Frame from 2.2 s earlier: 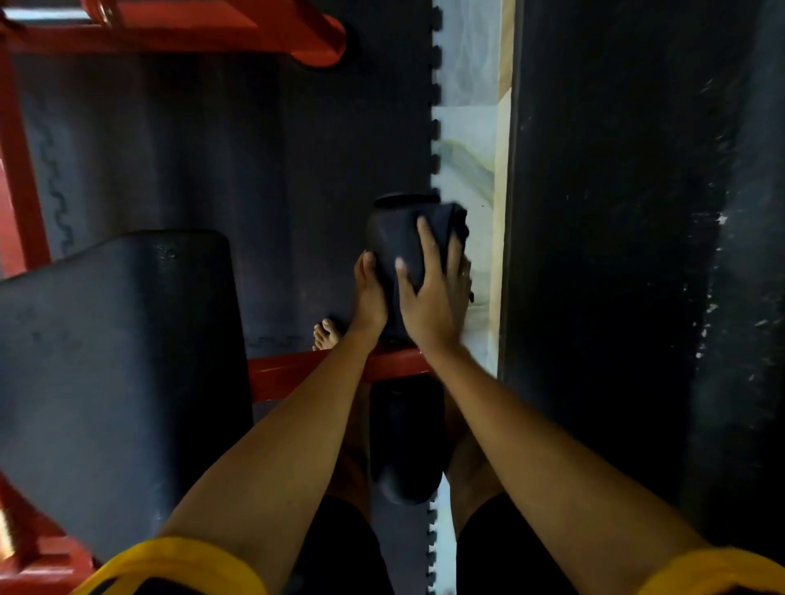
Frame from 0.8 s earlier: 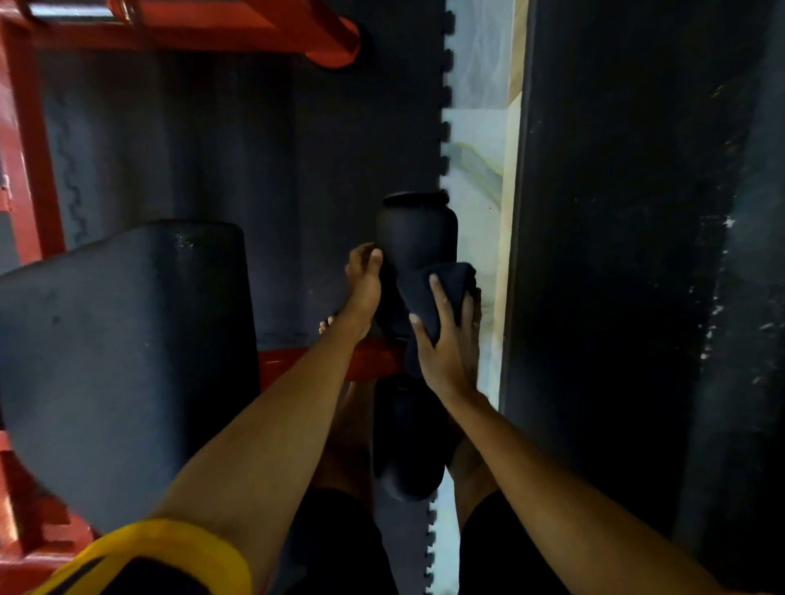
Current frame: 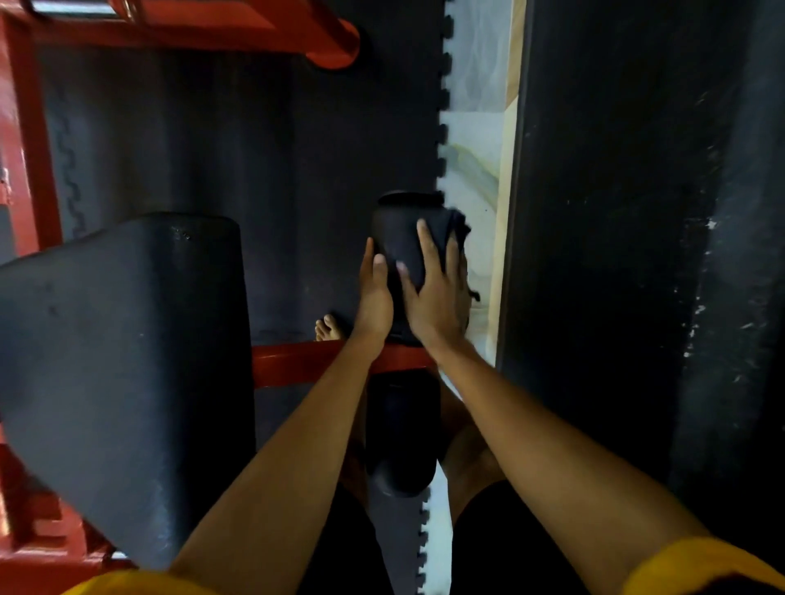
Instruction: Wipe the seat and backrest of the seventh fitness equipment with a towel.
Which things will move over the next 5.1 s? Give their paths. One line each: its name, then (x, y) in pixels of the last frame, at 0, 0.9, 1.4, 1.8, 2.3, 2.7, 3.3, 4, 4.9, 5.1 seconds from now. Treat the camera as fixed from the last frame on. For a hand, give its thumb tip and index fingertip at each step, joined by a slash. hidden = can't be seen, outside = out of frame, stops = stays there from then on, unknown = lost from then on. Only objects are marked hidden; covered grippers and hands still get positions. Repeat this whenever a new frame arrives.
dark navy and purple towel: (429, 248) (425, 254) (427, 239) (431, 275) (427, 320) (437, 233) (440, 235) (431, 257) (351, 461) (280, 495)
left hand: (378, 253)/(368, 240) (357, 239)/(362, 239) (360, 264)/(365, 259) (369, 264)/(393, 269) (371, 239)/(376, 243) (369, 269)/(371, 251) (365, 270)/(364, 255) (355, 266)/(372, 261) (127, 430)/(205, 377) (11, 477)/(88, 407)
right hand: (402, 263)/(427, 222) (394, 285)/(410, 239) (399, 251)/(421, 214) (402, 290)/(419, 250) (393, 340)/(411, 300) (411, 246)/(430, 212) (413, 239)/(428, 207) (399, 273)/(412, 234) (333, 431)/(344, 386) (255, 466)/(265, 411)

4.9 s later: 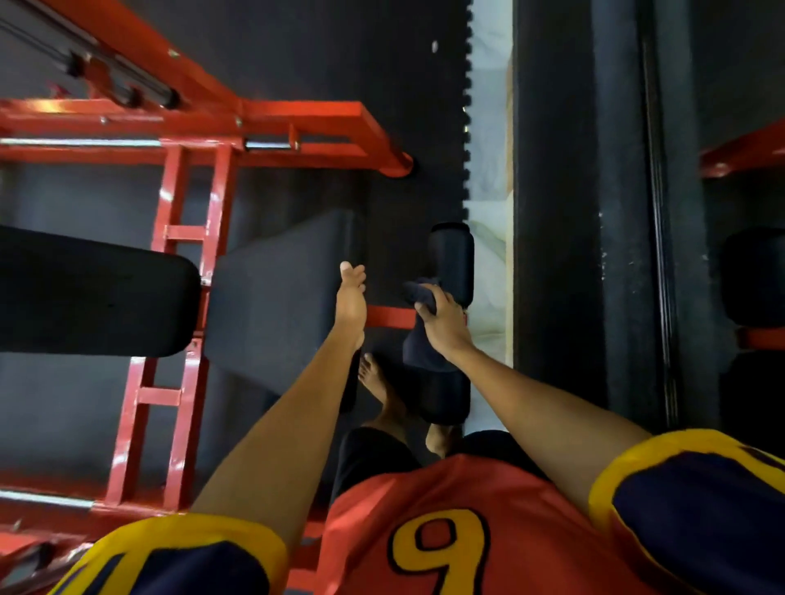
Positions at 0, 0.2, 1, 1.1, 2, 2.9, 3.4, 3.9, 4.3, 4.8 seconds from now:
dark navy and purple towel: (424, 329) (393, 327) (342, 268) (340, 268) (338, 245) (346, 233) (343, 225) (343, 227) (355, 249) (345, 271)
left hand: (346, 265)/(362, 269) (307, 273)/(323, 265) (304, 255)/(307, 226) stops
right hand: (418, 304)/(422, 288) (387, 299)/(390, 282) (325, 266)/(349, 251) (325, 264)/(349, 250) (327, 221)/(341, 207) (309, 197)/(326, 200) (329, 205)/(349, 198) (341, 209)/(362, 208) (353, 222)/(375, 224) (338, 243)/(365, 236)

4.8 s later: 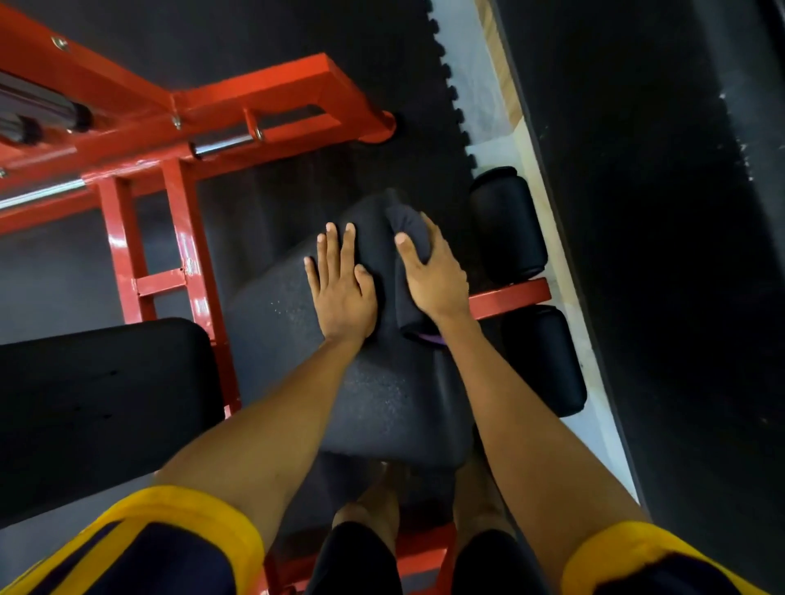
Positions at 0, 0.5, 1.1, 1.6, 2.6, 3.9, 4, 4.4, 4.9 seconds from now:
dark navy and purple towel: (413, 272) (421, 319) (454, 412) (462, 417) (420, 394) (407, 436) (393, 411) (397, 395) (391, 338)
left hand: (356, 267)/(343, 228) (374, 311)/(351, 279) (386, 369)/(363, 332) (387, 376)/(367, 339) (340, 384)/(326, 352) (321, 412)/(308, 383) (320, 412)/(307, 383) (325, 407)/(311, 376) (330, 383)/(306, 367)
right hand: (399, 237)/(422, 217) (412, 290)/(430, 260) (457, 381)/(465, 361) (468, 376)/(472, 367) (379, 375)/(381, 336) (385, 458)/(353, 435) (365, 419)/(336, 392) (359, 407)/(332, 385) (358, 356)/(330, 331)

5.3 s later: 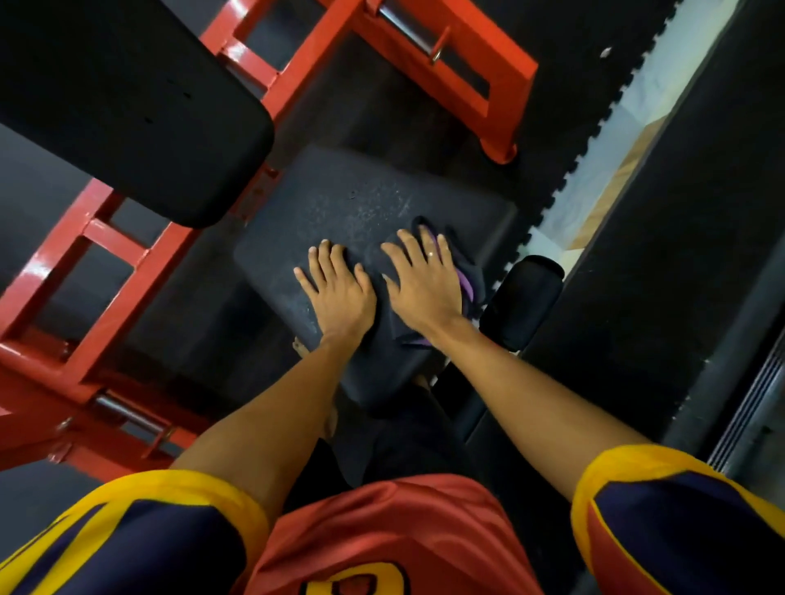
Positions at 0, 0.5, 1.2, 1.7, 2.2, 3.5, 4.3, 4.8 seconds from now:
dark navy and purple towel: (432, 282) (454, 242) (415, 195) (424, 197) (418, 198) (365, 235) (335, 319) (316, 311)
left hand: (356, 268)/(338, 250) (368, 238)/(352, 233) (367, 211)/(339, 198) (364, 209)/(338, 196) (348, 221)/(326, 204) (306, 319)/(278, 331) (332, 384)/(337, 389) (339, 400)/(348, 395)
right hand: (388, 276)/(392, 243) (412, 242)/(412, 211) (372, 158)/(383, 141) (371, 157)/(390, 148) (368, 186)/(367, 157) (320, 256)/(299, 231) (324, 367)/(301, 357) (284, 368)/(300, 337)

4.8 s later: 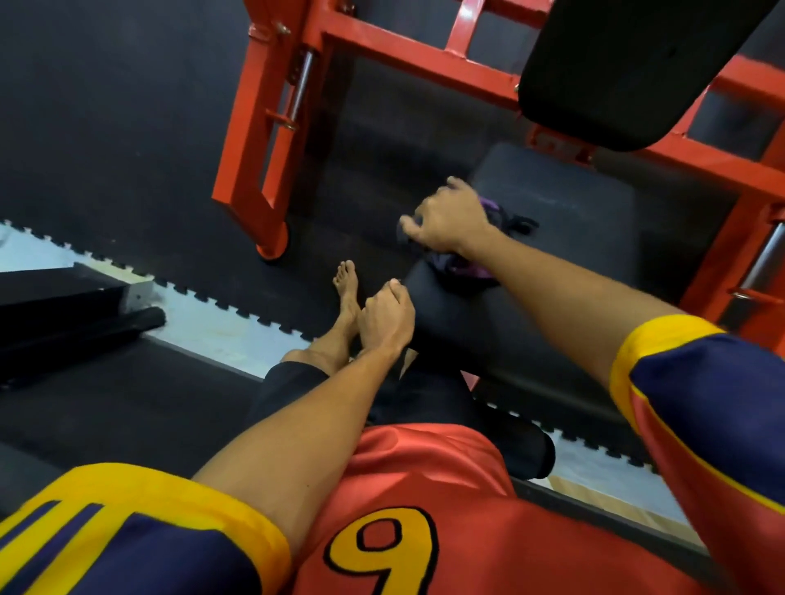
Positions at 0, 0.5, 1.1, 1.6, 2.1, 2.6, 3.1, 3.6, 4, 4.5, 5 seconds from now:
dark navy and purple towel: (464, 239) (471, 235) (475, 233) (490, 215) (503, 204) (517, 189) (547, 190) (553, 192) (542, 185) (572, 208) (596, 225)
left hand: (389, 284)/(389, 291) (391, 281)/(399, 293) (419, 263)/(413, 252) (435, 234)/(431, 230) (453, 211)/(448, 205) (470, 179)/(464, 189) (487, 167)/(471, 167) (486, 167)/(473, 165) (489, 167)/(475, 154) (498, 158)/(501, 133) (564, 170)/(568, 152)
right hand: (404, 222)/(431, 230) (418, 218)/(441, 206) (423, 229)/(435, 207) (444, 208)/(447, 184) (468, 190)/(474, 164) (499, 172)/(507, 150) (544, 158)/(559, 140) (549, 148)/(563, 140) (516, 175)/(540, 147) (551, 190)/(577, 165) (584, 212)/(610, 193)

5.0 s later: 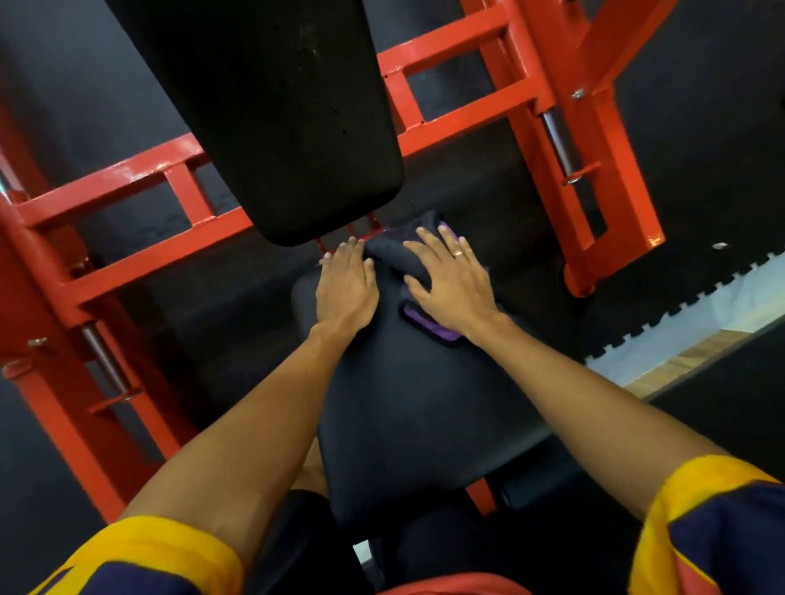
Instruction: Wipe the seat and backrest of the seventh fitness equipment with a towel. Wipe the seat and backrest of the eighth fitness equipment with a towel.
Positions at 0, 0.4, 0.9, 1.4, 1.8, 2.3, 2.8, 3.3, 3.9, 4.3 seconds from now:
dark navy and purple towel: (429, 276) (427, 241) (434, 248) (417, 286) (379, 304) (333, 347) (274, 456) (178, 380) outside outside
left hand: (365, 260)/(355, 239) (376, 257)/(359, 233) (379, 255)/(362, 232) (337, 281)/(313, 259) (320, 314)/(293, 301) (276, 368)/(286, 365) (232, 426)/(242, 421) (130, 433)/(125, 359) outside outside
right hand: (411, 279)/(415, 242) (412, 217)/(439, 214) (419, 221)/(447, 210) (370, 299)/(377, 257) (343, 309)/(353, 268) (302, 374)/(304, 328) (244, 448)/(265, 388) (165, 344)/(265, 280) outside outside

